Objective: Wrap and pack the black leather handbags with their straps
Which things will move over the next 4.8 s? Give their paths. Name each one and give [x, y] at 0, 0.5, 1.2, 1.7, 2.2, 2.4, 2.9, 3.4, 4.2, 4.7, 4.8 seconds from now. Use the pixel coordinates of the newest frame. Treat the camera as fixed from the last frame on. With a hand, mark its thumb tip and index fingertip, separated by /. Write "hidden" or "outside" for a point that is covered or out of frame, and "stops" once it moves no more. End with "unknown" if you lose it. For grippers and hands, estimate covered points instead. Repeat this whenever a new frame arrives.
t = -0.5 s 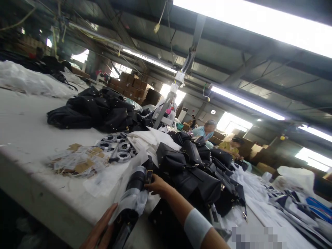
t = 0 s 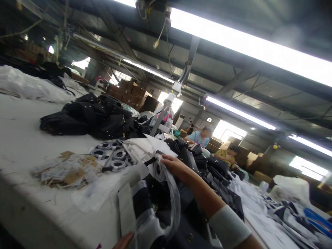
black handbag with white-wrapped handles: [145, 211] [140, 208] [129, 194] [121, 212] [113, 205] [120, 203] [119, 203] [124, 204] [119, 203] [116, 207] [116, 206]
coiled black strap: [159, 169] [159, 162] [146, 138] [120, 158] [124, 165] [123, 167] [125, 169] [124, 172] [131, 171] [134, 182] [132, 179]
right hand: [161, 160]/[159, 157] [164, 151]/[158, 149] [149, 127]/[139, 125] [120, 145]/[111, 144] [123, 152]/[115, 153] [122, 154]/[114, 154] [122, 156]/[114, 156] [123, 161]/[116, 160] [131, 163]/[125, 159] [131, 186]/[127, 172] [132, 181]/[127, 167]

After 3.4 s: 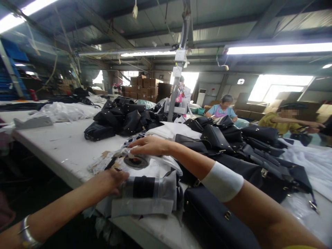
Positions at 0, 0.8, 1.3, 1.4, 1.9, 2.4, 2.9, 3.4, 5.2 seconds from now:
black handbag with white-wrapped handles: [144, 187] [144, 185] [146, 188] [146, 187] [151, 186] [157, 182] [156, 187] [153, 193] [150, 190]
coiled black strap: [136, 161] [145, 159] [152, 168] [149, 165] [139, 154] [143, 152] [153, 167] hidden hidden
right hand: [130, 152]/[126, 152] [142, 152]/[139, 149] [149, 172]/[145, 160] [149, 167]/[143, 155] [138, 151]/[134, 144] [146, 149]/[142, 145] [157, 166]/[154, 166] [152, 175]/[144, 171] unknown

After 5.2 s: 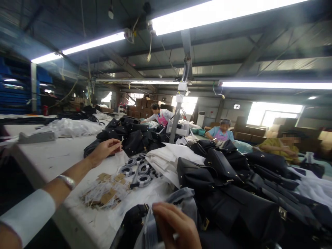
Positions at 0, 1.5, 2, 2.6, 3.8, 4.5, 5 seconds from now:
black handbag with white-wrapped handles: [148, 223] [148, 223] [148, 223] [148, 223] [152, 234] [150, 237] [158, 228]
brown hang tag with string: [120, 159] outside outside outside hidden hidden hidden
left hand: [122, 143]/[122, 144] outside/[214, 230] outside/[199, 226] [148, 229]/[146, 212] [136, 216]/[143, 213] [138, 210]/[140, 213] [138, 210]/[135, 212]

